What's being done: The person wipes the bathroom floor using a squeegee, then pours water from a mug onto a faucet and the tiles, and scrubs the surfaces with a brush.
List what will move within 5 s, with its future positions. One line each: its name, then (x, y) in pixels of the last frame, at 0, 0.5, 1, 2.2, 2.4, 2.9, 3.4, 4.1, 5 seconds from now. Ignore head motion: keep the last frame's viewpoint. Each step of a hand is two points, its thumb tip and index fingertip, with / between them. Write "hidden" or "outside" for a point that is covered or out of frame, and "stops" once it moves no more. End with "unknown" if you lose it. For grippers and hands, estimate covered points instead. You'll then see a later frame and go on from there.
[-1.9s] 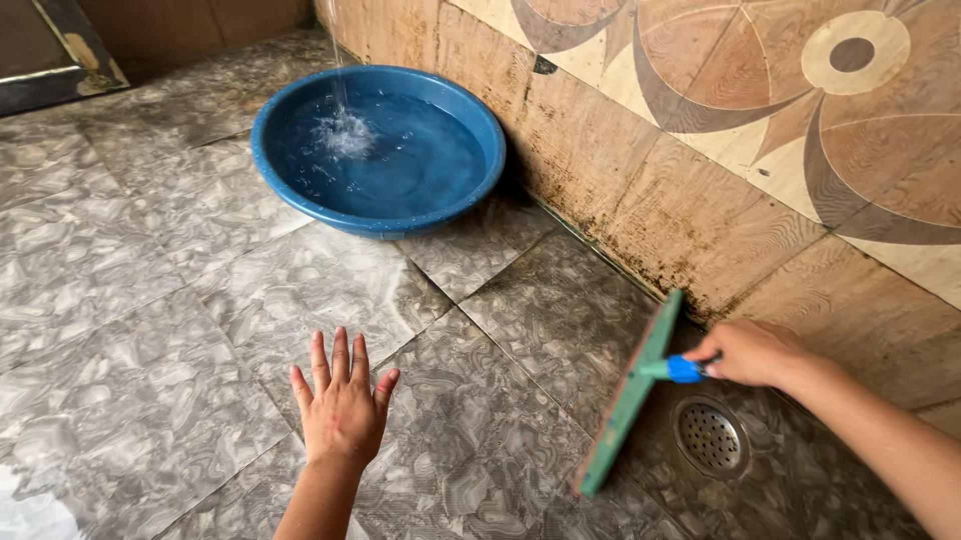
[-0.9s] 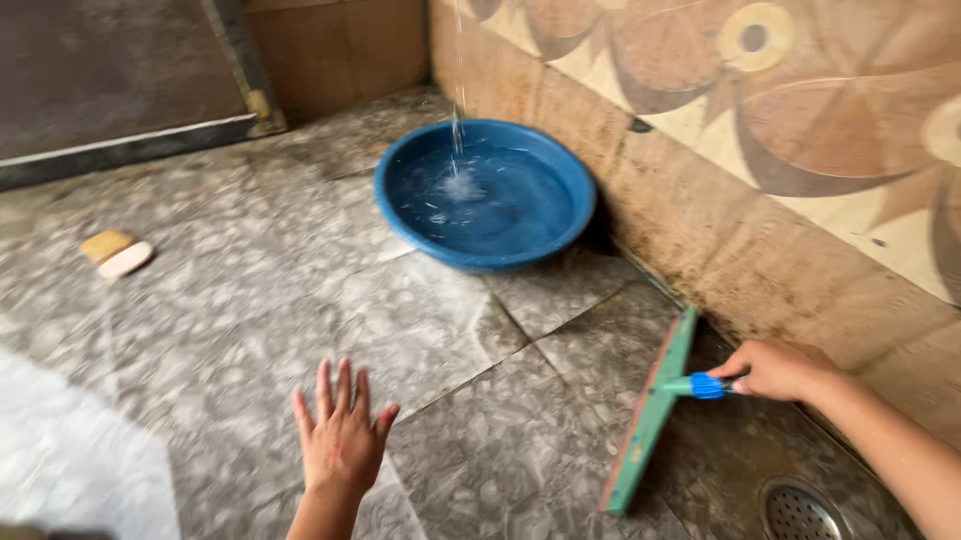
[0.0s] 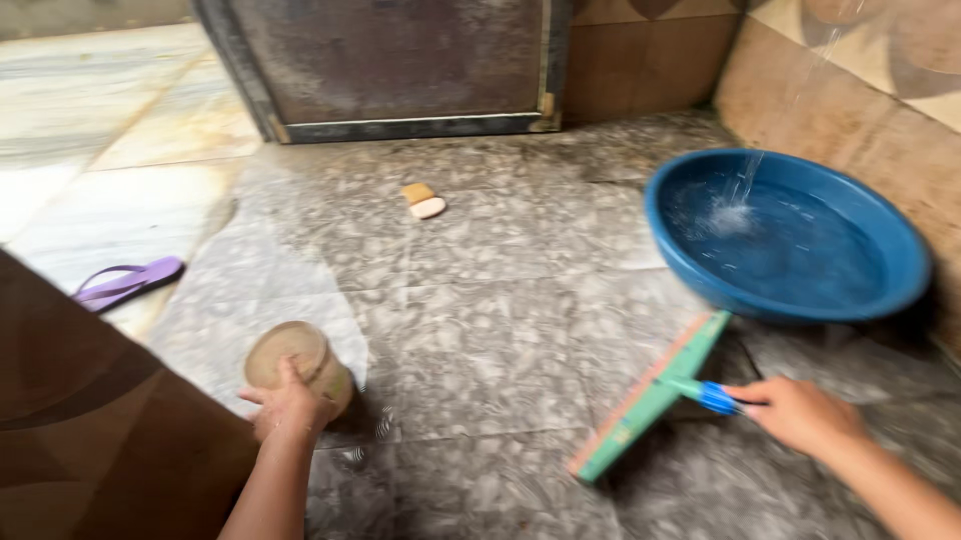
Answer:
green squeegee with blue handle: (664, 387) (372, 380) (579, 345) (530, 279) stops
white plastic mug with purple and green print: (297, 372) (295, 304) (339, 286) (616, 231) (634, 207) (718, 307) (797, 247) (567, 256) (537, 198)
left hand: (338, 399)/(294, 354) (330, 329)/(303, 327) (375, 308)/(356, 293) (630, 278)/(638, 237) (648, 257)/(669, 202) (643, 304)/(670, 285) (647, 300)/(661, 285) (552, 260)/(555, 272) (486, 186)/(527, 212)
right hand: (736, 414)/(720, 394) (450, 373)/(422, 371) (670, 362)/(648, 350) (673, 298)/(698, 222) (655, 259)/(661, 244) (753, 292)/(756, 294) (802, 260)/(788, 256) (563, 233)/(556, 232) (559, 209)/(560, 207)

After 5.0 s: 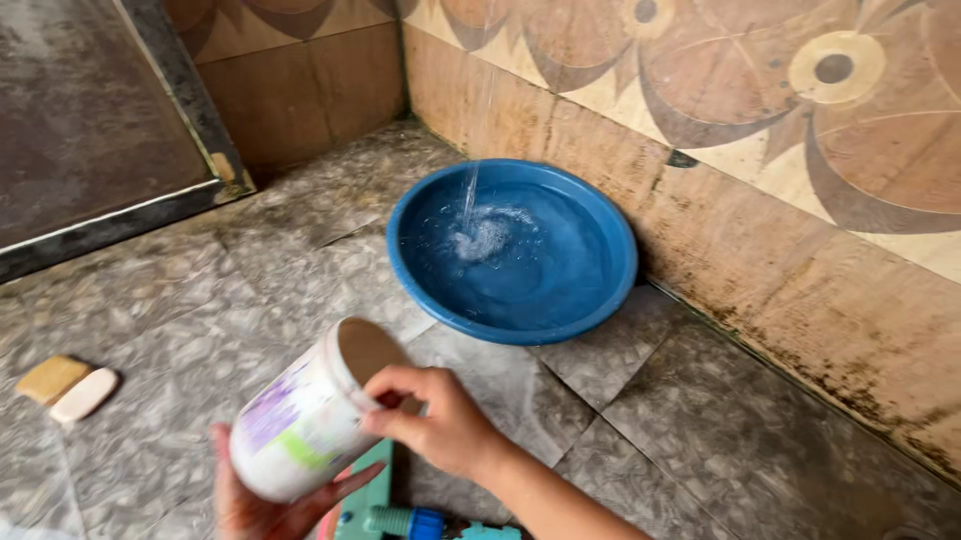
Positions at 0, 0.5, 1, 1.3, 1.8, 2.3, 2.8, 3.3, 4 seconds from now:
green squeegee with blue handle: (378, 516) (378, 516) (378, 516) (378, 516) (368, 539) (354, 469) (517, 473) (687, 385) (905, 538)
white plastic mug with purple and green print: (320, 413) (441, 419) (437, 365) (379, 383) (225, 481) (222, 462) (222, 462) hidden hidden
left hand: (227, 431)/(311, 402) (392, 398)/(392, 368) (375, 372)/(372, 323) (307, 377)/(319, 369) (213, 519)/(201, 495) (328, 430)/(315, 439) (559, 340)/(521, 298) (670, 419)/(638, 370) (812, 463)/(759, 412)
right hand: (366, 426)/(364, 415) (510, 382)/(477, 376) (516, 318)/(495, 314) (436, 330)/(419, 314) outside/(416, 501) (401, 499)/(372, 467) (567, 506)/(543, 473) (726, 441)/(704, 415) outside

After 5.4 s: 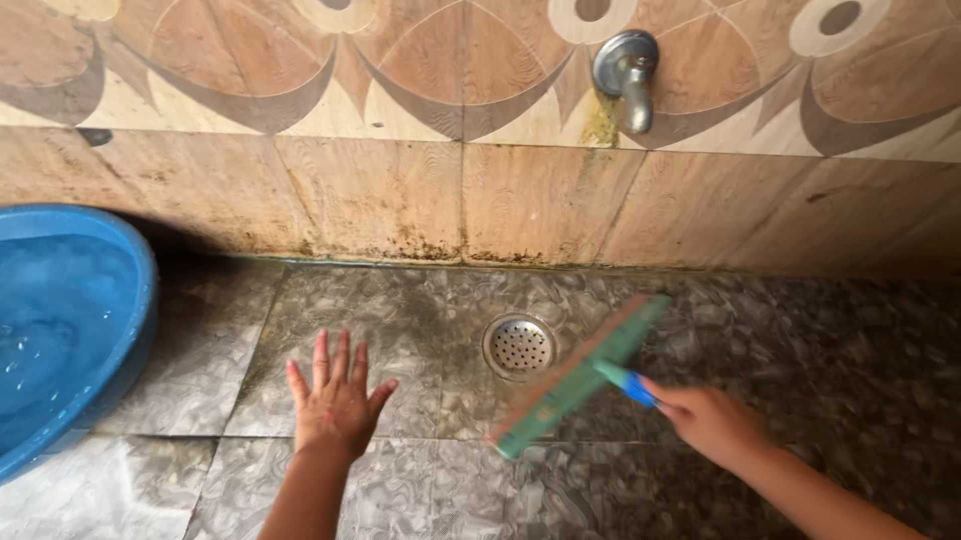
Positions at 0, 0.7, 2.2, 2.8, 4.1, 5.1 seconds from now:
green squeegee with blue handle: (595, 372) (639, 421) (589, 307) (597, 344) (502, 367) (476, 320)
left hand: (395, 382)/(364, 339) (407, 376)/(380, 334) (364, 366)/(330, 329) (376, 369)/(347, 330) (375, 374)/(343, 329) (357, 359)/(329, 316)
right hand: (668, 412)/(648, 385) (733, 472)/(705, 439) (632, 343)/(622, 317) (563, 357)/(588, 346) (441, 361)/(482, 351) (481, 379)/(506, 343)

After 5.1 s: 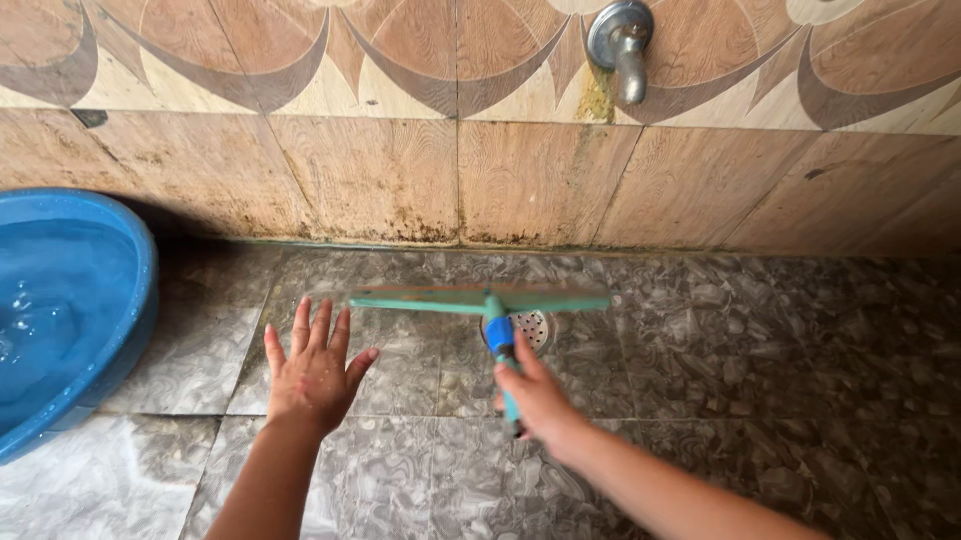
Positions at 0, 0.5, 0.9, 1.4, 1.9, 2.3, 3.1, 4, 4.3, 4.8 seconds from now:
green squeegee with blue handle: (493, 307) (466, 325) (492, 362) (507, 411) (515, 423) (521, 410) (520, 409) (502, 383) (338, 470) (505, 341)
left hand: (375, 351)/(344, 309) (456, 343)/(467, 340) (459, 343)/(452, 327) (376, 341)/(355, 321) (369, 329)/(350, 314) (362, 337)/(346, 324) (367, 343)/(351, 333) (391, 347)/(369, 296) (364, 342)/(318, 304) (351, 379)/(314, 330)
right hand: (501, 366)/(523, 330) (491, 383)/(514, 344) (554, 403)/(563, 395) (577, 438)/(595, 430) (577, 445)/(582, 426) (589, 434)/(593, 418) (591, 430)/(602, 413) (578, 399)/(538, 378) (387, 446)/(368, 448) (568, 343)/(545, 331)

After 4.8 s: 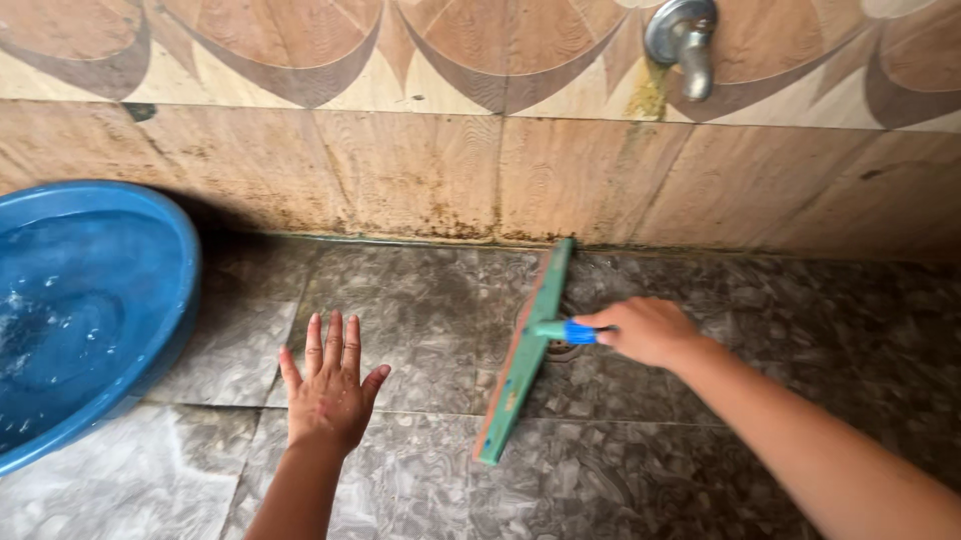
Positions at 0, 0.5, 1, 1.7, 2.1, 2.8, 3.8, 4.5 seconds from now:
green squeegee with blue handle: (538, 333) (871, 337) (660, 355) (453, 301) (359, 458) (498, 339) (646, 279) (767, 338)
left hand: (388, 364)/(353, 315) (420, 362)/(392, 312) (418, 377)/(391, 335) (346, 318)/(301, 285) (368, 330)/(324, 295) (377, 336)/(339, 304) (382, 348)/(350, 312) (465, 347)/(435, 304)
right hand: (603, 337)/(578, 324) (871, 358)/(874, 359) (591, 337)/(611, 333) (449, 375)/(459, 320) (414, 447)/(395, 439) (580, 332)/(564, 335) (718, 286)/(709, 280) (695, 340)/(696, 348)

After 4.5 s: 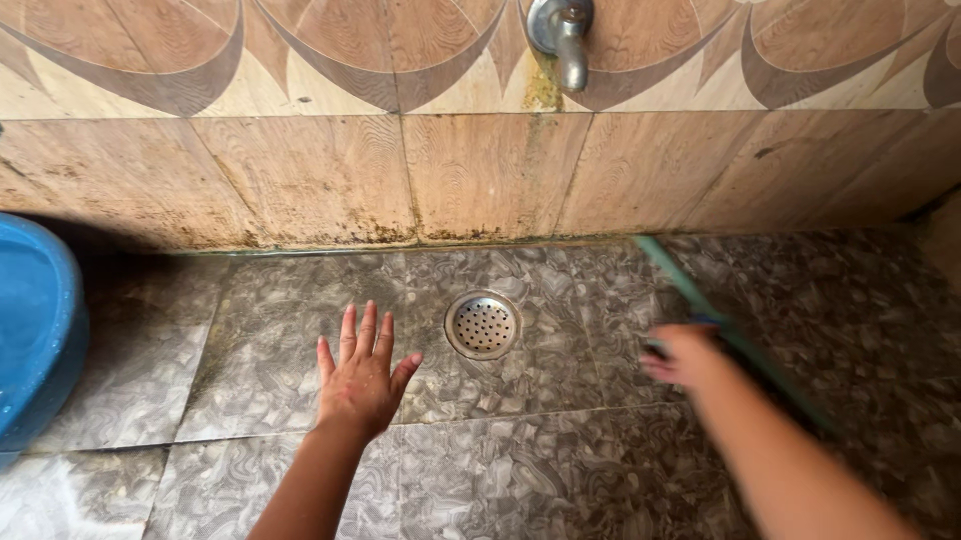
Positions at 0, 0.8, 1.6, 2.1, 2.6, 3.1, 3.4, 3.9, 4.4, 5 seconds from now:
green squeegee with blue handle: (718, 326) (782, 373) (389, 328) (294, 470) (382, 321) (451, 331) (416, 342) (316, 385) (126, 472) (38, 502)
left hand: (417, 356)/(385, 313) (393, 364)/(361, 326) (278, 333)/(232, 295) (300, 363)/(253, 336) (282, 382)/(237, 356) (302, 395)/(259, 365) (324, 379)/(287, 336) (279, 365)/(239, 313) (52, 530)/outside outside
right hand: (651, 332)/(653, 340) (705, 346)/(701, 349) (375, 430)/(364, 413) (370, 412)/(359, 404) (441, 289)/(434, 286) (533, 293)/(522, 291) (499, 305)/(488, 300) (402, 379)/(402, 360) (208, 477)/(209, 441) outside

